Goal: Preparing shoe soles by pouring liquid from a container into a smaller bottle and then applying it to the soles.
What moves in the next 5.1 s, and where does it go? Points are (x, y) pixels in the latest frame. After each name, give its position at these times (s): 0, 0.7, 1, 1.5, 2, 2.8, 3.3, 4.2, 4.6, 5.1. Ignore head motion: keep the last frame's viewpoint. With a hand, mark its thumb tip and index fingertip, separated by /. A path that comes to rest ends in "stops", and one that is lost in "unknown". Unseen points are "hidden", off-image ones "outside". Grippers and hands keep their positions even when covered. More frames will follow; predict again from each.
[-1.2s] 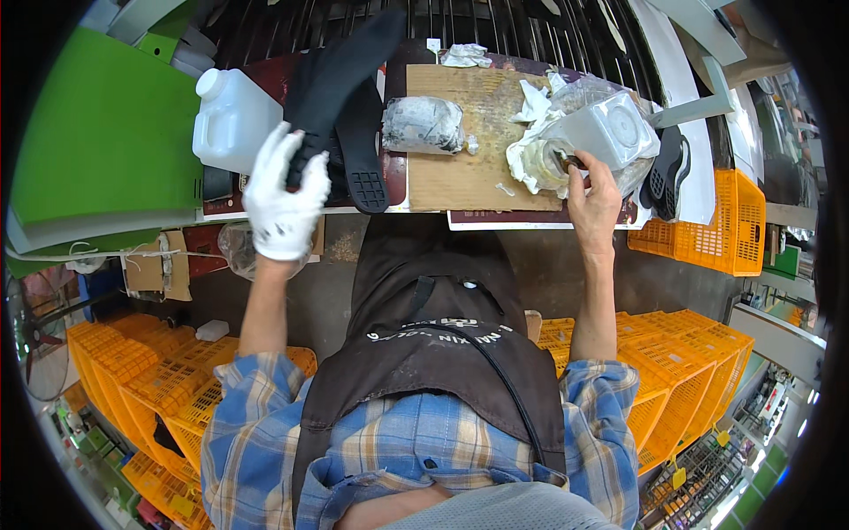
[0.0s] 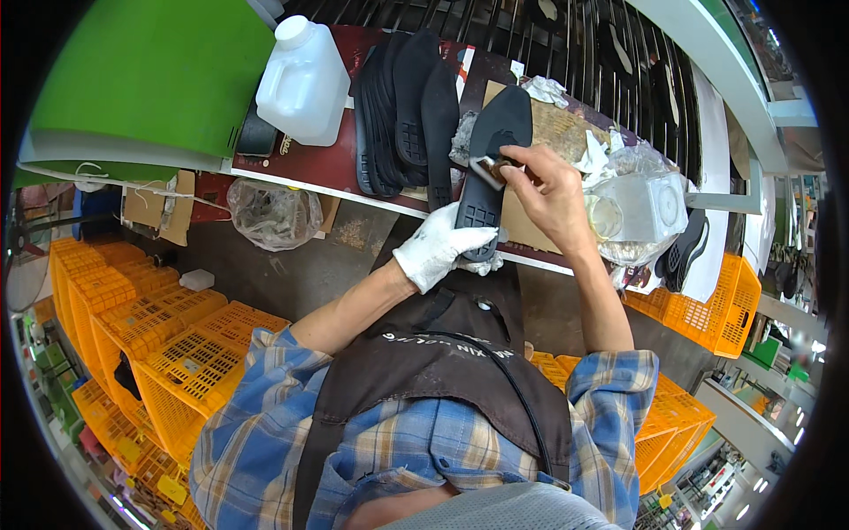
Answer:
black shoe sole: (490, 172) (484, 170) (473, 159) (472, 159) (476, 157) (471, 160) (475, 150) (495, 156) stops
small metal applicator brush: (488, 168) (563, 100) (561, 96) (542, 88) (519, 87) (468, 136) (495, 157) (490, 168) (472, 204) (505, 148)
left hand: (493, 231)/(498, 225) (474, 229)/(483, 219) (454, 223)/(457, 191) (450, 210)/(454, 179) (454, 196)/(459, 176) (465, 217)/(468, 175) (456, 196)/(476, 175) (421, 156)/(493, 172) (415, 157)/(489, 183) (455, 181)/(491, 180)
right hand: (513, 163)/(512, 147) (562, 108)/(564, 99) (565, 95)/(565, 85) (548, 90)/(542, 82) (520, 82)/(515, 75) (486, 110)/(476, 100) (523, 172)/(517, 152) (505, 204)/(500, 181) (494, 230)/(486, 211) (534, 139)/(536, 129)

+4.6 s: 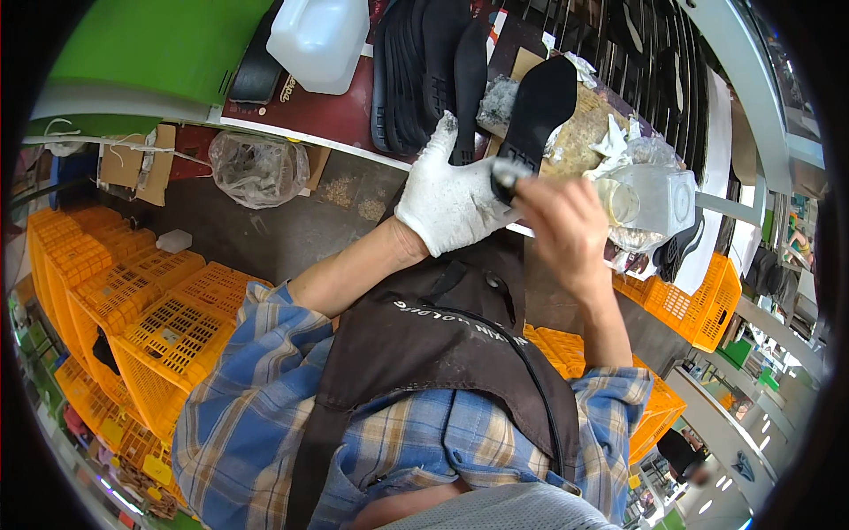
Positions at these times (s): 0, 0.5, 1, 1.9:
black shoe sole: (532, 125) (528, 127) (515, 129) (500, 128)
small metal applicator brush: (508, 176) (533, 120) (576, 83) (496, 94)
left hand: (441, 117)/(522, 156) (481, 148)/(520, 152) (444, 156)/(473, 135) (417, 145)/(451, 126)
right hand: (525, 206)/(526, 186) (566, 116)/(567, 106) (589, 78)/(591, 71) (518, 65)/(513, 55)

